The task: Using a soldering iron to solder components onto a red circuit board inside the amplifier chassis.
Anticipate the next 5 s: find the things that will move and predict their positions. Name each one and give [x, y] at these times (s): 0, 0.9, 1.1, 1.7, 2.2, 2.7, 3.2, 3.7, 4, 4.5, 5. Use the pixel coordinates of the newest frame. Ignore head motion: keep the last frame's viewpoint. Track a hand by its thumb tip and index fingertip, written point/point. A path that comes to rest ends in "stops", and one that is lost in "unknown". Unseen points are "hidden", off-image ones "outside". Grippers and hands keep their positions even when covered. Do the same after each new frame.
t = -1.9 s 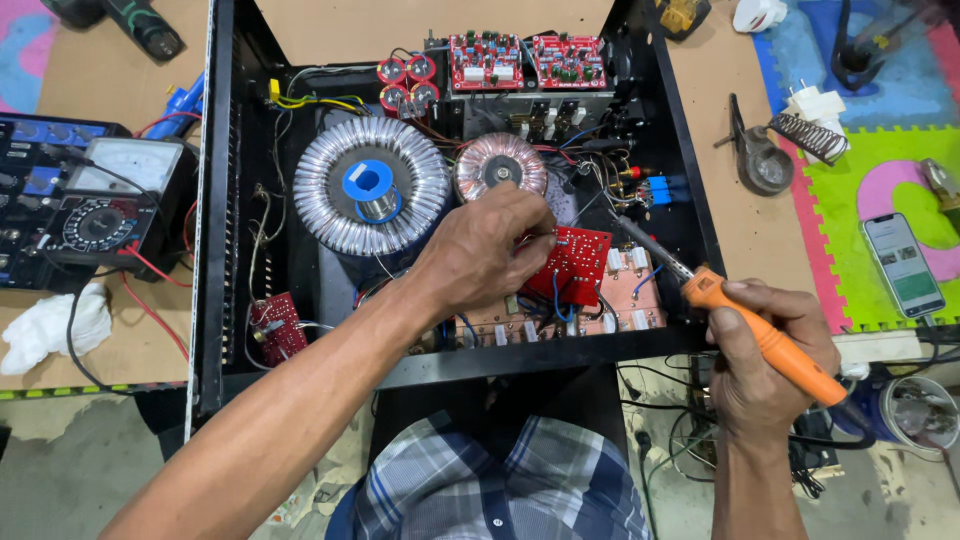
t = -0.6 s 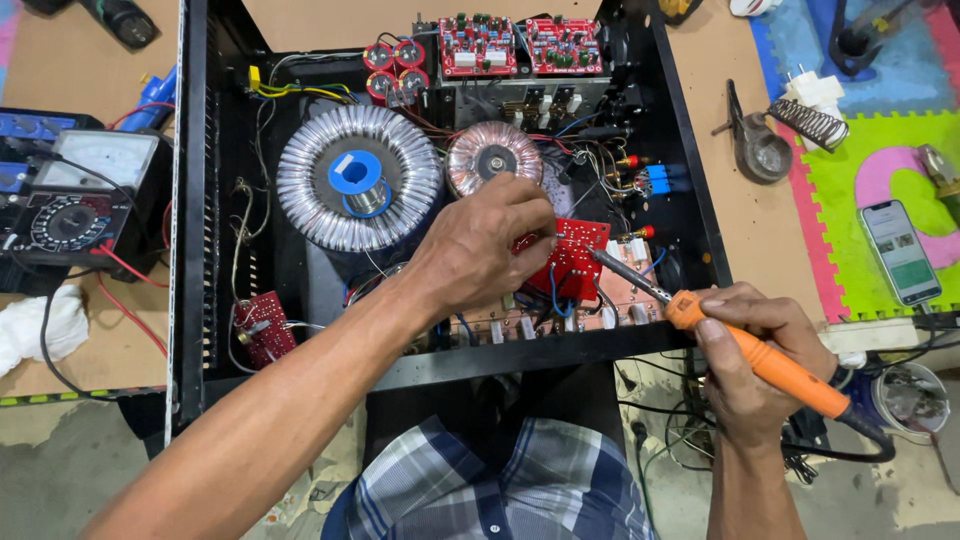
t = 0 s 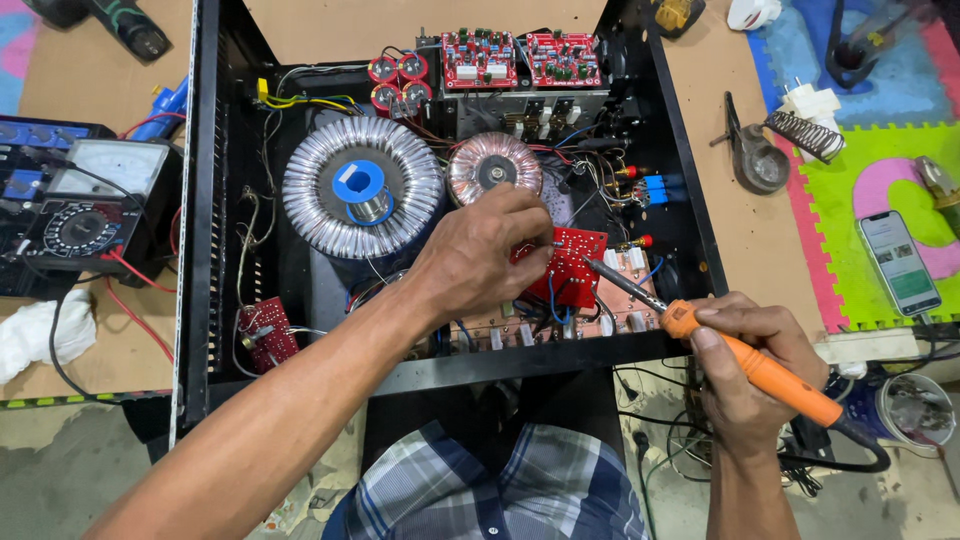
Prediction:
orange soldering iron: [717, 339] [710, 340] [711, 340] [727, 343] [724, 343] [713, 340] [732, 343] [755, 345] [755, 338] [736, 337] [734, 336]
right hand: [703, 328]/[715, 323] [689, 324]/[703, 320] [687, 323]/[699, 320] [715, 330]/[724, 323] [709, 324]/[719, 318] [695, 321]/[703, 314] [721, 328]/[730, 331] [745, 327]/[742, 326] [745, 325]/[743, 323] [723, 320]/[730, 320] [720, 319]/[725, 317]

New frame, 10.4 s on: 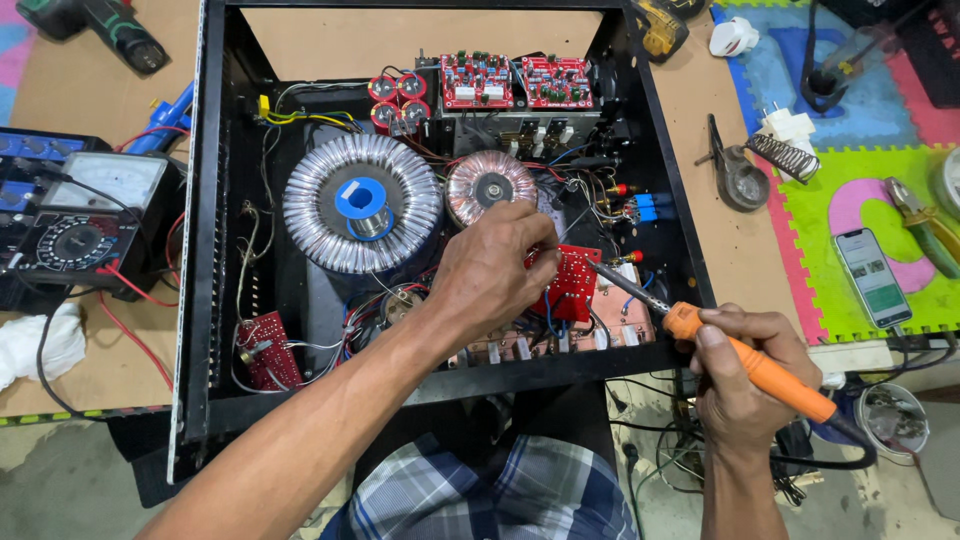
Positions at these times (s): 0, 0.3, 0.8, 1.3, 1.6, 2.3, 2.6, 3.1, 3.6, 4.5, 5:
orange soldering iron: [720, 343] [713, 342] [713, 342] [725, 343] [712, 339] [721, 325] [734, 345] [725, 329] [708, 325] [703, 326] [723, 328]
left hand: [549, 251]/[545, 254] [552, 254]/[546, 252] [551, 254]/[547, 256] [545, 248]/[542, 259] [545, 249]/[540, 254] [532, 253]/[537, 257] [526, 258]/[535, 259] [525, 260]/[529, 262] [532, 262]/[531, 267] [536, 264]/[530, 267] [529, 257]/[533, 260]
right hand: [709, 326]/[712, 323] [702, 322]/[705, 321] [700, 322]/[703, 321] [718, 329]/[723, 320] [698, 324]/[705, 314] [700, 325]/[729, 306] [719, 325]/[734, 326] [710, 311]/[719, 307] [685, 306]/[698, 302] [683, 307]/[693, 303] [709, 308]/[714, 307]

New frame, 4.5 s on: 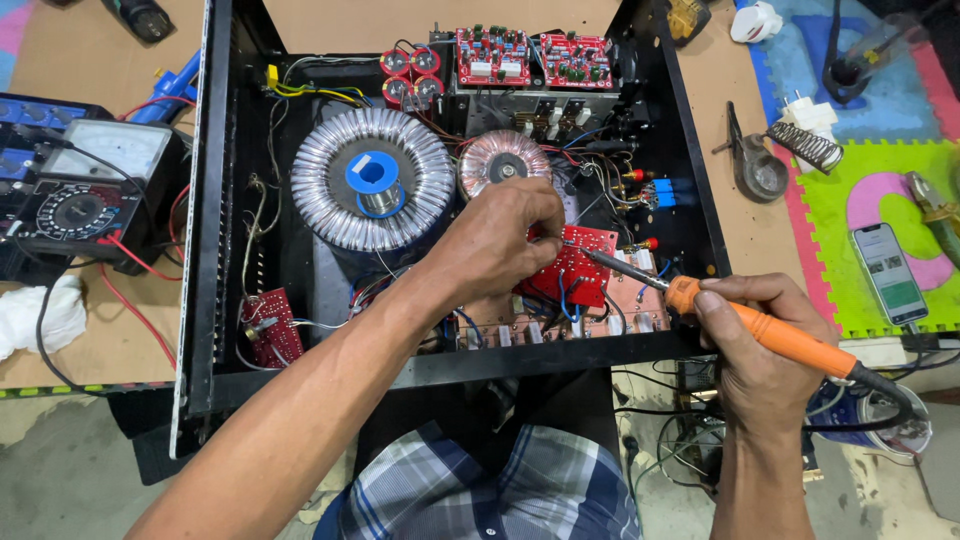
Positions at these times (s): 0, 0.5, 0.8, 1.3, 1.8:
orange soldering iron: [726, 314] [747, 316] [721, 296] [631, 237] [722, 278]
left hand: [552, 246]/[546, 249] [546, 239]/[549, 241] [560, 247]/[560, 242] [571, 242]/[576, 231] [547, 241]/[547, 238]
right hand: [705, 294]/[715, 290] [733, 295]/[737, 295] [673, 301]/[705, 264] [604, 240]/[604, 214] [708, 274]/[726, 239]

